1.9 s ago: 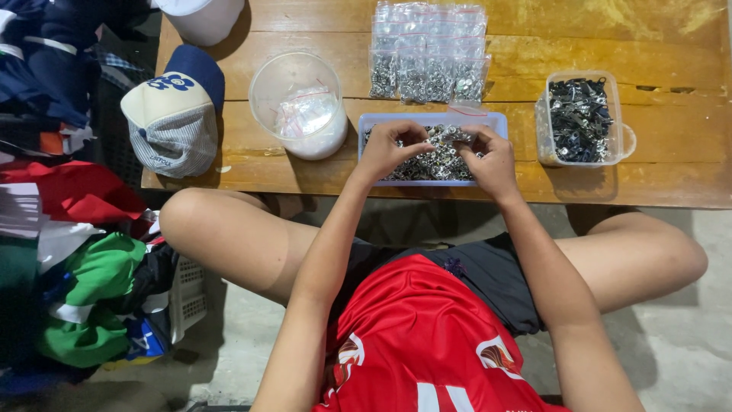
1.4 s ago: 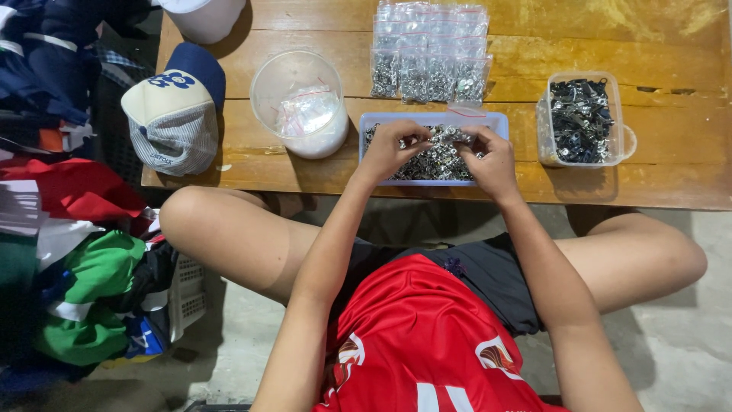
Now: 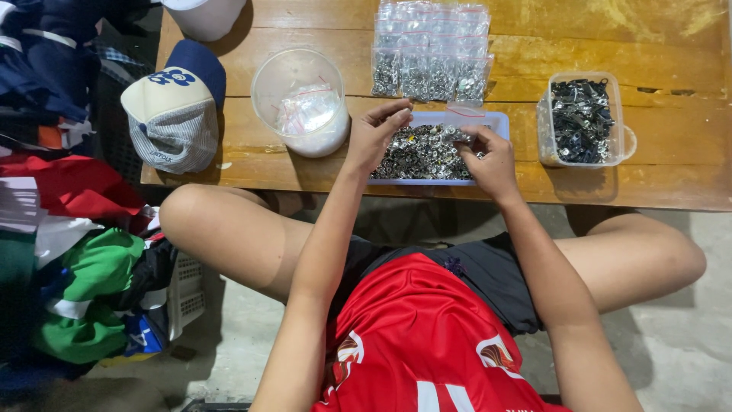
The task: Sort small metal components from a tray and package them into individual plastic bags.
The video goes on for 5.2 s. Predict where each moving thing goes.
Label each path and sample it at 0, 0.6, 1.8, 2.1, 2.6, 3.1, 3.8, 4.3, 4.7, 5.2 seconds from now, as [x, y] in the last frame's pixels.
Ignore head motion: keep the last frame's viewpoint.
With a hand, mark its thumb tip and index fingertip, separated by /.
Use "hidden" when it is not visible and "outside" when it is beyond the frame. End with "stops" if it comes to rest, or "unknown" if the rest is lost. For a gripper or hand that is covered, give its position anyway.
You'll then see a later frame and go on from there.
small clear zip bag with metal parts: [461, 126] [460, 126] [349, 111] [341, 113] [353, 102] [359, 107] [365, 111] stops
left hand: [407, 112]/[407, 100] [404, 117]/[405, 102] [345, 95]/[362, 78] [322, 93]/[354, 74] [367, 110]/[363, 84] [378, 115]/[370, 86] [382, 118]/[374, 89] stops
right hand: [461, 144]/[459, 130] [460, 145]/[458, 131] [398, 157]/[397, 154] [396, 156]/[399, 161] [398, 129]/[402, 137] [394, 140]/[392, 136] [378, 156]/[375, 155] [376, 147]/[378, 150] [377, 135]/[377, 139] [376, 161]/[375, 159]

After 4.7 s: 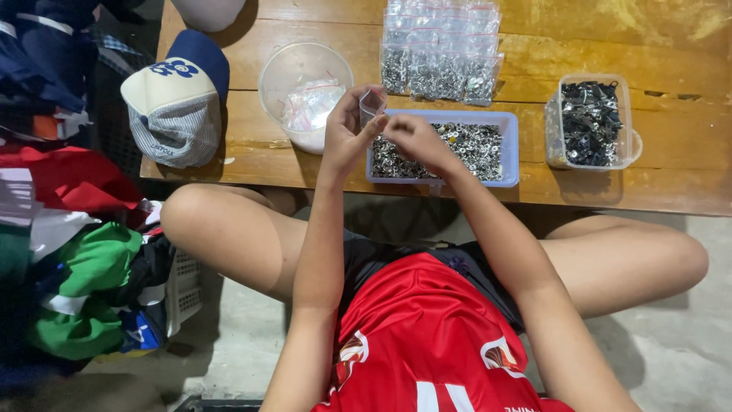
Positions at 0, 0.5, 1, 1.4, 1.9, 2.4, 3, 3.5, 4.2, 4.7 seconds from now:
small clear zip bag with metal parts: [372, 109] [373, 110] [375, 111] [375, 110] [377, 110] [376, 110] [397, 118] [433, 129] [450, 137] [435, 133]
handful of small silver metal components: hidden hidden [402, 143] [409, 139] [418, 134] hidden hidden [487, 111] [475, 119] hidden
left hand: [389, 117]/[381, 88] [392, 118]/[384, 88] [394, 121]/[386, 90] [392, 119]/[384, 90] [395, 119]/[387, 90] [393, 120]/[387, 89] [416, 130]/[409, 100] [457, 139]/[449, 112] [470, 154]/[461, 123] [427, 110]/[449, 103]
right hand: [383, 133]/[383, 136] [381, 158]/[380, 156] [387, 127]/[385, 136] [377, 155]/[382, 155] [416, 123]/[417, 121] [394, 164]/[384, 157] [419, 140]/[420, 145] [495, 96]/[488, 100] [519, 84]/[478, 104] [480, 99]/[473, 88]

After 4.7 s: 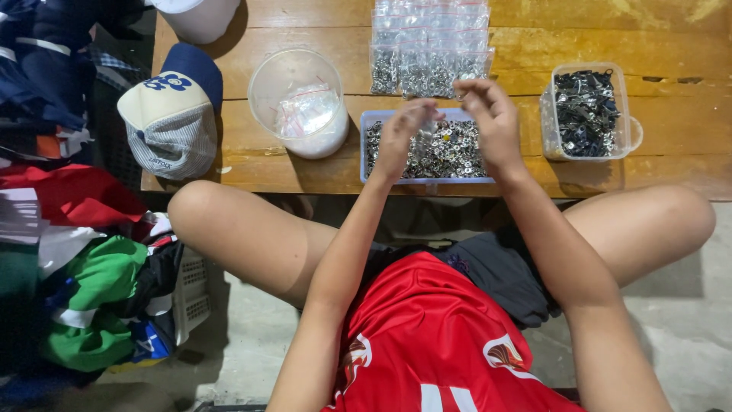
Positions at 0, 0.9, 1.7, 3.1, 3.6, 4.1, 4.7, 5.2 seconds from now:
small clear zip bag with metal parts: [423, 133] [407, 106] [372, 111] [390, 111] [390, 113] [392, 114] [398, 118] [400, 118]
handful of small silver metal components: hidden hidden hidden [453, 141] hidden hidden hidden [487, 129]
left hand: [412, 111]/[436, 102] [424, 127]/[414, 120] [372, 100]/[383, 80] [391, 98]/[405, 85] [393, 101]/[406, 90] [393, 101]/[409, 88] [392, 105]/[410, 94] [395, 103]/[413, 94]
right hand: [465, 97]/[457, 86] [471, 117]/[470, 101] [443, 154]/[427, 147] [459, 135]/[455, 124] [416, 166]/[410, 165] [470, 108]/[472, 122] [451, 153]/[449, 151] [481, 107]/[468, 119]

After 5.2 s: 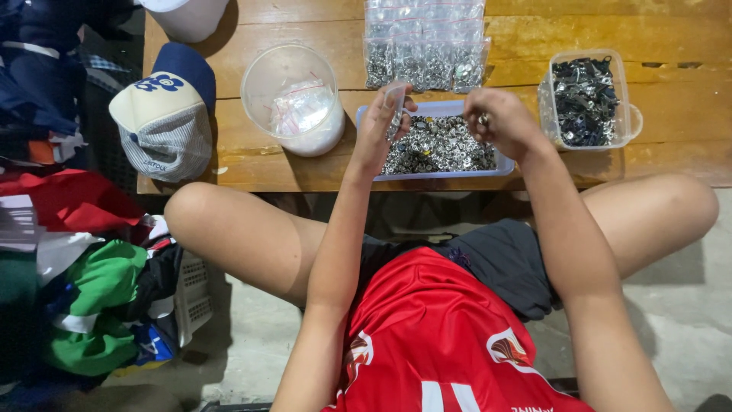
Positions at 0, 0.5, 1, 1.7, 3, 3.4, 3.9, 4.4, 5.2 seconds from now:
small clear zip bag with metal parts: [395, 111] [396, 110] [395, 112] [392, 113] [390, 108] [414, 115] [431, 133] [412, 114] [408, 110]
handful of small silver metal components: [483, 120] hidden hidden [477, 109] hidden hidden hidden [505, 100] hidden
left hand: [388, 96]/[406, 86] [391, 97]/[409, 89] [392, 98]/[409, 88] [371, 93]/[406, 86] [372, 93]/[400, 80] [449, 135]/[435, 100] [429, 127]/[441, 112] [443, 119]/[422, 86] [425, 110]/[421, 87]
right hand: [476, 98]/[464, 111] [450, 148]/[447, 150] [460, 160]/[448, 154] [481, 100]/[472, 98] [465, 105]/[460, 105] [454, 118]/[443, 114] [447, 119]/[440, 118] [513, 85]/[498, 79] [460, 120]/[473, 121]

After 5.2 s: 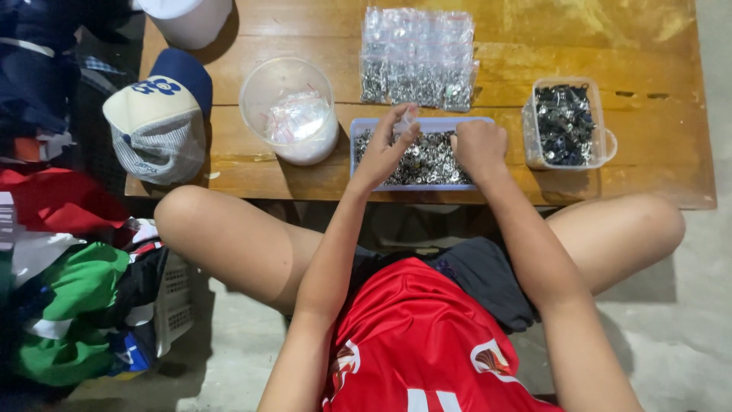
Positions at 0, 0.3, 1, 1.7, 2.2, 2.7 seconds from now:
small clear zip bag with metal parts: [405, 125] [407, 125] [430, 142] [433, 145] [415, 146] [436, 121]
handful of small silver metal components: hidden hidden [468, 116] [442, 139] hidden hidden
left hand: [421, 125]/[418, 104] [426, 130]/[419, 104] [448, 156]/[435, 127] [453, 159]/[438, 135] [424, 126]/[400, 136] [434, 143]/[429, 129]
right hand: [452, 137]/[464, 139] [456, 134]/[465, 137] [481, 105]/[467, 100] [482, 100]/[427, 109] [412, 172]/[405, 133] [432, 150]/[430, 125]

